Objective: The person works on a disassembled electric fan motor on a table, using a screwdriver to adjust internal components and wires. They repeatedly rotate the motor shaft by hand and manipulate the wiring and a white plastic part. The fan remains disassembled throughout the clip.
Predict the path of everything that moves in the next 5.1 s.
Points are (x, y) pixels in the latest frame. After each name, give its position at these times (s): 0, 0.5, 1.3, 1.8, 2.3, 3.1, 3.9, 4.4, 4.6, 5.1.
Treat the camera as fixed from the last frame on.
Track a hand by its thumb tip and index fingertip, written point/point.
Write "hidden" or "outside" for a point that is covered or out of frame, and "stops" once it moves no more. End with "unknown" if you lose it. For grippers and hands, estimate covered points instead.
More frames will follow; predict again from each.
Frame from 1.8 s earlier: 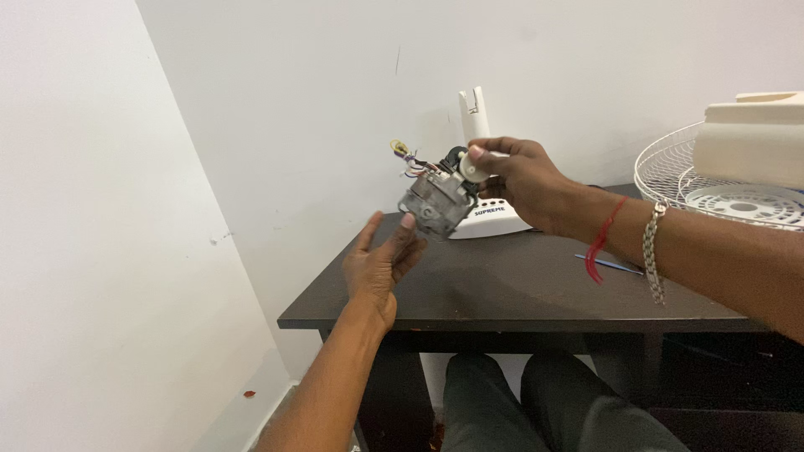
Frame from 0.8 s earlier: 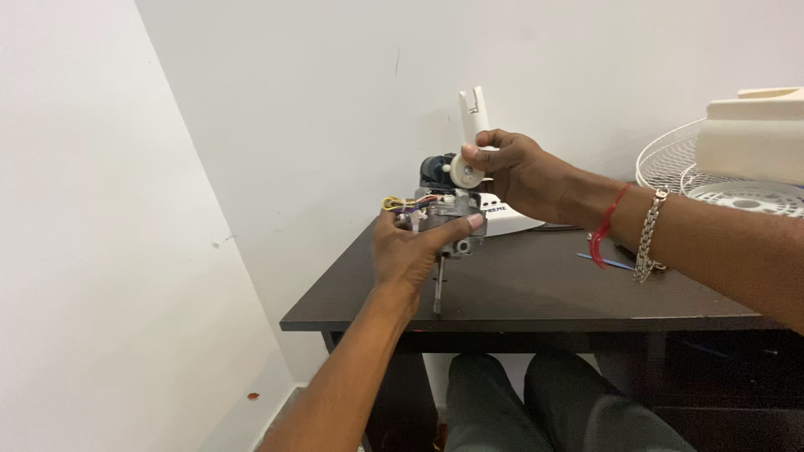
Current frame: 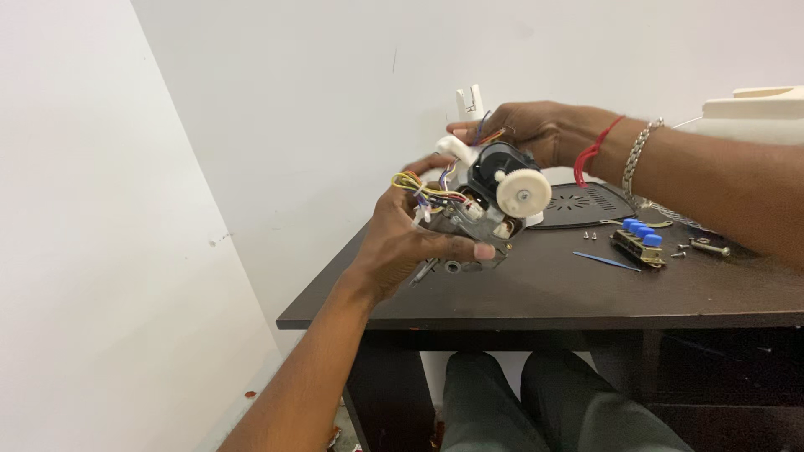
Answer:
metal fan motor with wires: (472, 221) (437, 226) (420, 267) (420, 268) (417, 265) (418, 264) (435, 261) (440, 260) stops
white plastic neck joint: (457, 151) (489, 84) (527, 219) (522, 246) (520, 258) (511, 254) (504, 230) (511, 233) (509, 233) (502, 232)
left hand: (480, 258)/(450, 165) (455, 238)/(424, 209) (442, 254)/(400, 252) (443, 260)/(404, 252) (428, 236)/(414, 246) (419, 229)/(434, 250) (433, 223)/(443, 241) (434, 224)/(428, 242) (436, 220)/(415, 241) (434, 218)/(412, 243)
right hand: (478, 133)/(462, 144) (483, 45)/(477, 24) (519, 190)/(519, 185) (520, 221)/(519, 216) (534, 227)/(519, 226) (515, 232)/(508, 224) (509, 222)/(510, 226) (508, 251)/(506, 210) (509, 244)/(506, 210) (505, 238)/(514, 209)

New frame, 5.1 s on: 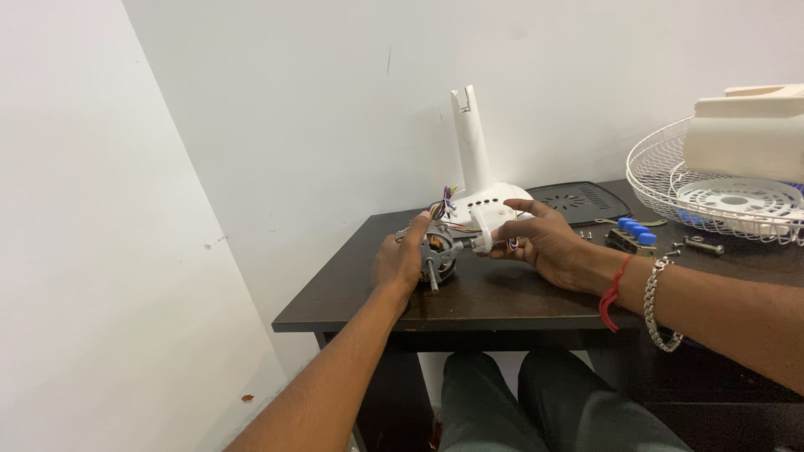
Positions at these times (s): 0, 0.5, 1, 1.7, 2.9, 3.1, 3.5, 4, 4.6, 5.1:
white plastic neck joint: (494, 229) (495, 231) (503, 247) (505, 252) (505, 255) stops
left hand: (426, 216)/(406, 242) (424, 219)/(425, 249) (439, 220)/(420, 241) (441, 223)/(418, 234) (447, 226)/(429, 235) (446, 227)/(428, 235) (439, 236)/(432, 236) (438, 239)/(430, 240) (443, 245)/(428, 240) (449, 247)/(427, 241)
right hand: (496, 235)/(506, 206) (492, 257)/(495, 233) (499, 278)/(513, 237) (504, 272)/(490, 243) (494, 272)/(491, 251) (494, 270)/(489, 252) (496, 269)/(497, 256) (491, 269)/(492, 260) (489, 270)/(489, 262) (495, 273)/(496, 259)

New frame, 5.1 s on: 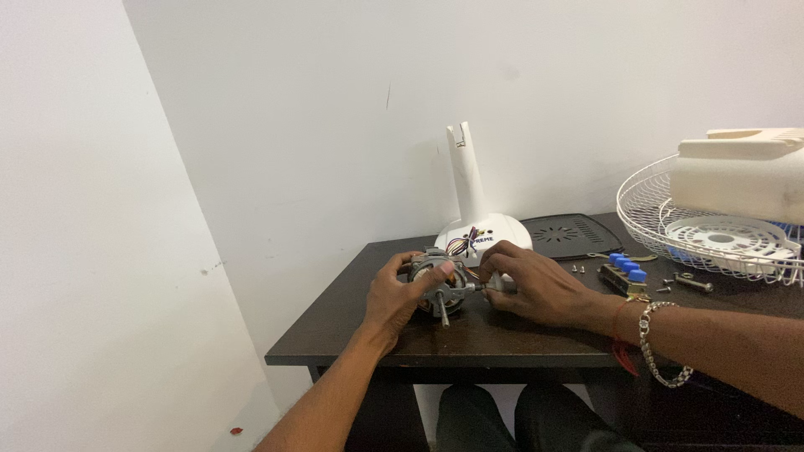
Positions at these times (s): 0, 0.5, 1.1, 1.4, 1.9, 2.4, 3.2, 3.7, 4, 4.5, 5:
left hand: (445, 273)/(423, 264) (452, 277)/(430, 271) (446, 269)/(434, 272) (450, 270)/(438, 277) (453, 271)/(438, 277) (445, 262)/(428, 272) (445, 259)/(434, 271) (451, 261)/(437, 276) (455, 265)/(438, 277) (458, 268)/(428, 261) (461, 267)/(435, 274)

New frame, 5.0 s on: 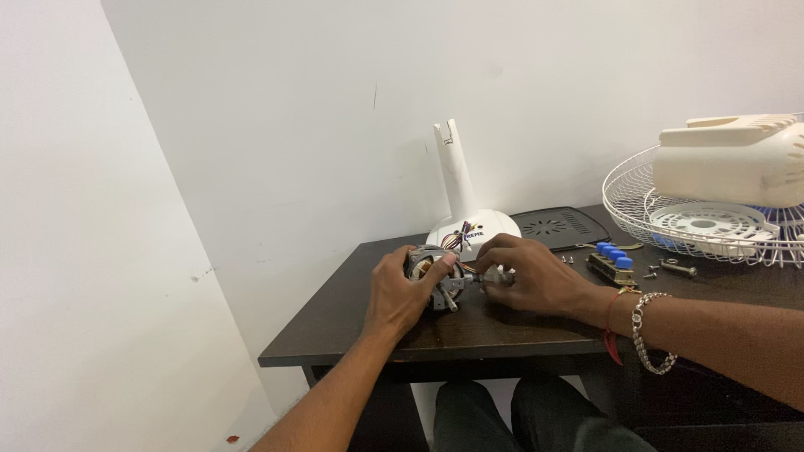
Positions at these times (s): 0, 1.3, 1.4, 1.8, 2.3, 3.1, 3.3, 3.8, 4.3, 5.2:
left hand: (451, 263)/(427, 271) (454, 261)/(429, 268) (455, 260)/(431, 267) (450, 262)/(432, 268) (446, 261)/(429, 260) (443, 264)/(421, 251) (444, 263)/(417, 251) (443, 263)/(418, 255) (440, 262)/(414, 250) (437, 264)/(421, 256)

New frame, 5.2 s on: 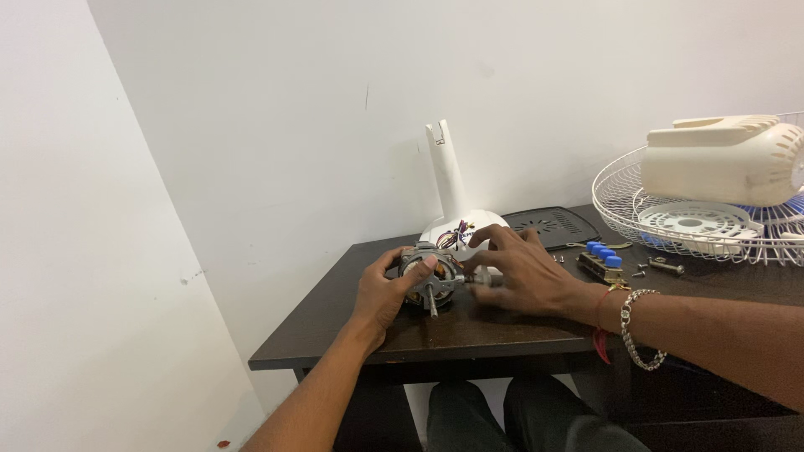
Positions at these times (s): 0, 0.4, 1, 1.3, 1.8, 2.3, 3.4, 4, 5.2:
left hand: (431, 265)/(415, 257) (425, 265)/(411, 255) (408, 253)/(414, 264) stops

